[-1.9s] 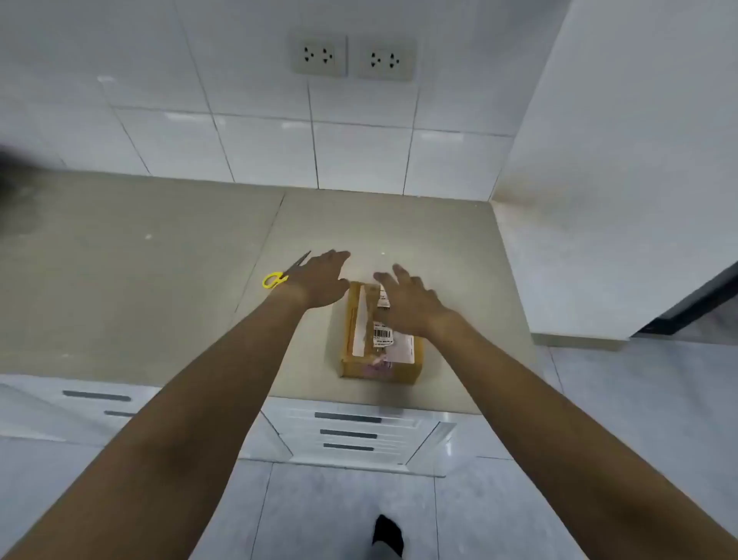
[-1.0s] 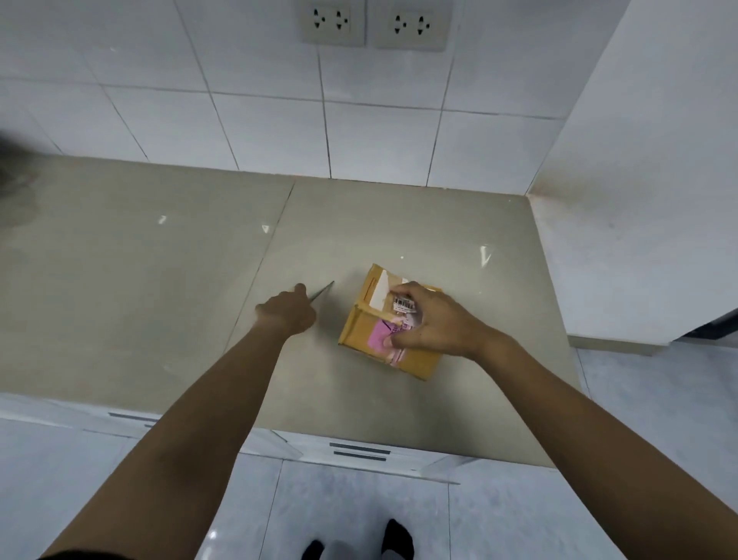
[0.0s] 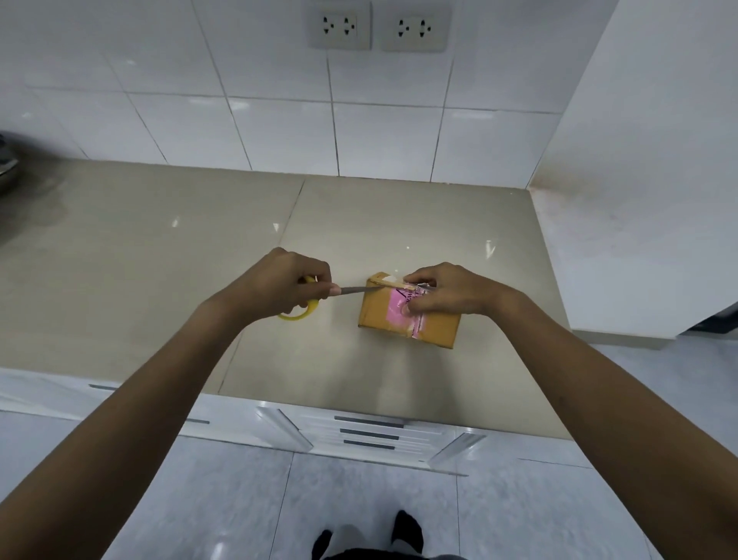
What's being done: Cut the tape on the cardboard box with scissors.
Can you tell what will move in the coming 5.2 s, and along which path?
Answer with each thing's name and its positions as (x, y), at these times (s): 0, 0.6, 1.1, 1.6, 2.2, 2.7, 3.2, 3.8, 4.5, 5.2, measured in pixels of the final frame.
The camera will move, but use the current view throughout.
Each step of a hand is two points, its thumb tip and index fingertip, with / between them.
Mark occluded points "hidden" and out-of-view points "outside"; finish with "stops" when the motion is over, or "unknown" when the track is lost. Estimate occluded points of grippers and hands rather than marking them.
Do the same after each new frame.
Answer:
cardboard box: (409, 312) (417, 313) (416, 313) (400, 322) (401, 336) (406, 343) (412, 345) (415, 348) stops
yellow-handled scissors: (323, 293) (343, 296) (344, 274) hidden hidden (342, 328) stops
left hand: (338, 288)/(324, 293) (356, 292)/(342, 298) (347, 269)/(338, 283) (329, 339)/(339, 317) (352, 310)/(351, 309) (379, 305)/(384, 281) (384, 312)/(383, 283) (385, 328)/(384, 297) (390, 352)/(392, 304) (399, 347)/(402, 336)
right hand: (403, 306)/(401, 282) (408, 313)/(403, 285) (409, 315)/(402, 280) (391, 363)/(397, 318) (418, 357)/(412, 332) (409, 366)/(408, 346) (410, 344)/(411, 342) (420, 357)/(415, 350) (420, 354)/(414, 347) (420, 348)/(426, 334)

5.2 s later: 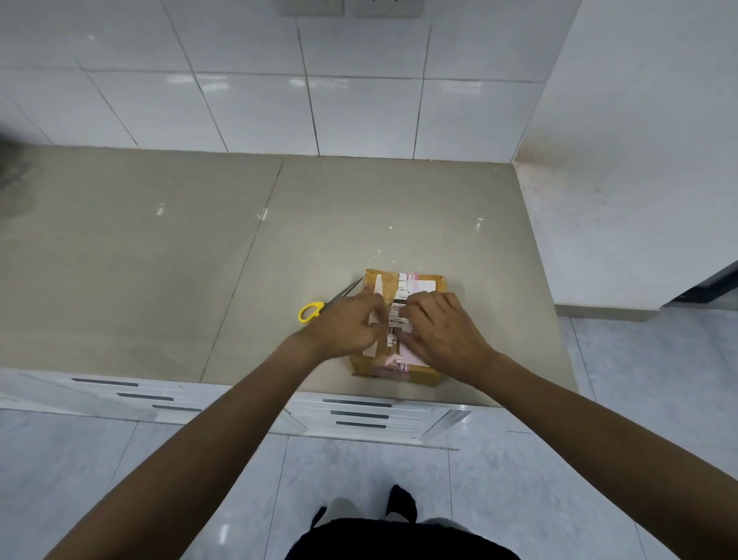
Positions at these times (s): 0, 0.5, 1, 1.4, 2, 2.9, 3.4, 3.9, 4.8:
cardboard box: (399, 327) (405, 320) (404, 322) (404, 322) (403, 322) (402, 323) (392, 341) (396, 338) (398, 335)
strip of clear tape with barcode label: (397, 319) (402, 322) (397, 323) (388, 324) (390, 318) (400, 303) (406, 289) (459, 277) (515, 292)
left hand: (381, 328)/(384, 316) (397, 364)/(387, 293) (408, 361)/(384, 287) (403, 365)/(382, 288) (409, 364)/(381, 286) (401, 352)/(381, 281) (404, 336)/(376, 276) (414, 375)/(392, 290) (413, 375)/(392, 294)
right hand: (402, 328)/(407, 313) (410, 330)/(414, 339) (413, 323)/(421, 328) (403, 334)/(406, 326) (412, 333)/(403, 332) (405, 324)/(405, 292) (406, 280)/(421, 300) (472, 261)/(460, 276) (474, 310)/(461, 320)

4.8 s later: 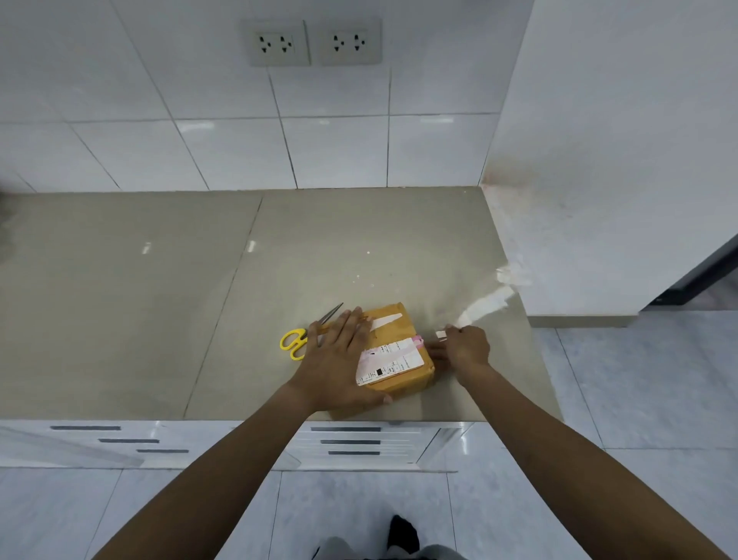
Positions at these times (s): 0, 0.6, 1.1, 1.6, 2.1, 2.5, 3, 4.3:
strip of clear tape with barcode label: (482, 307) (491, 326) (519, 268) (464, 308) (458, 313) (462, 317) (470, 322) (470, 322)
left hand: (391, 394)/(369, 317) (388, 396)/(369, 317) (385, 399)/(368, 322) (385, 400)/(368, 322) (385, 399)/(369, 322) (385, 398)/(368, 321) (383, 398)/(369, 322) (367, 348)/(362, 323)
right hand: (450, 327)/(439, 337) (456, 334)/(458, 334) (502, 277)/(505, 285) (486, 331)/(480, 320) (486, 353)/(477, 333) (496, 336)/(484, 311) (440, 328)/(441, 314) (413, 340)/(421, 320)

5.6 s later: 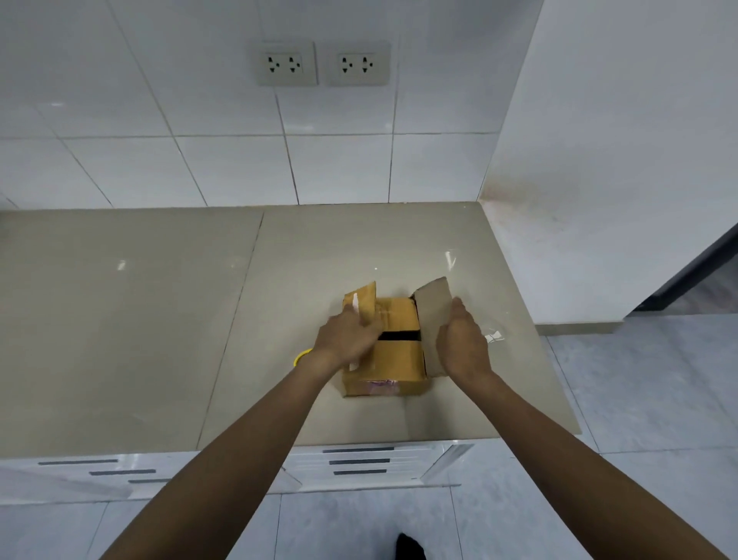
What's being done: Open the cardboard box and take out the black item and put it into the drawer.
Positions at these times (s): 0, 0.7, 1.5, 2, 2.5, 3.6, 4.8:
cardboard box: (386, 346) (375, 342) (378, 339) (382, 326) (392, 339) (403, 329) (411, 308)
small black box: hidden hidden hidden (382, 334) (382, 334) (382, 334) (405, 320)
left hand: (378, 320)/(362, 322) (332, 322)/(326, 300) (352, 312)/(338, 307) (358, 281)/(346, 285) (364, 323)/(368, 284) (363, 375)/(345, 338) (395, 364)/(355, 300)
right hand: (454, 328)/(461, 299) (446, 346)/(445, 342) (395, 322)/(399, 320) (377, 339)/(383, 338) (387, 371)/(381, 366) (394, 414)/(401, 408) (405, 336)/(409, 321)

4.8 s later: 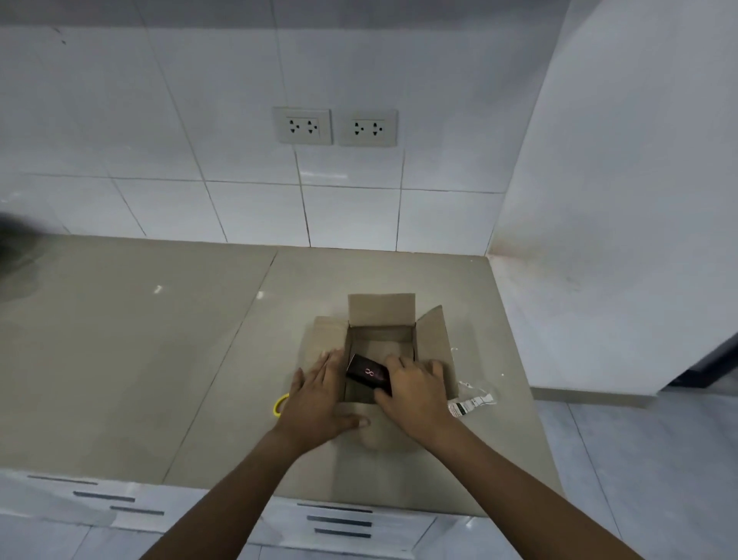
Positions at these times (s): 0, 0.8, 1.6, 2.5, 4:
cardboard box: (382, 361) (380, 346) stops
small black box: (374, 374) (353, 482) (346, 460) (349, 468) outside
white drawer: (336, 508) (336, 508) (336, 508) (334, 510) outside
left hand: (370, 418)/(338, 347) (292, 425)/(291, 376) (281, 519)/(294, 520) (308, 498)/(336, 496) outside
right hand: (383, 389)/(389, 374) (382, 487)/(374, 458) (368, 459)/(366, 436) (362, 462)/(360, 435) outside/(340, 537)

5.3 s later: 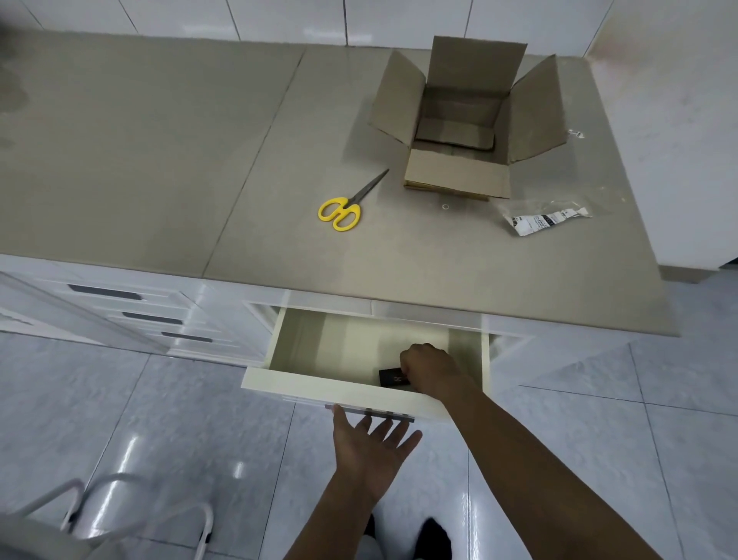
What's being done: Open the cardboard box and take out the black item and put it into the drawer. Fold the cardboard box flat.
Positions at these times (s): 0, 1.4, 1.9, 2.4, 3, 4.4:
cardboard box: (460, 124) (460, 124) (460, 124) (460, 124) (462, 126) (435, 116)
white drawer: (370, 372) (379, 334) (379, 330) (381, 312) hidden hidden
left hand: (347, 396)/(381, 405) (357, 332)/(388, 330) (355, 328)/(387, 324) (341, 301)/(345, 322) (406, 94)/(402, 111) (421, 39)/(397, 77)
right hand: (419, 368)/(410, 368) (409, 284)/(414, 263) (407, 277)/(412, 262) (435, 247)/(430, 246) (577, 35)/(543, 74) (521, 38)/(495, 84)

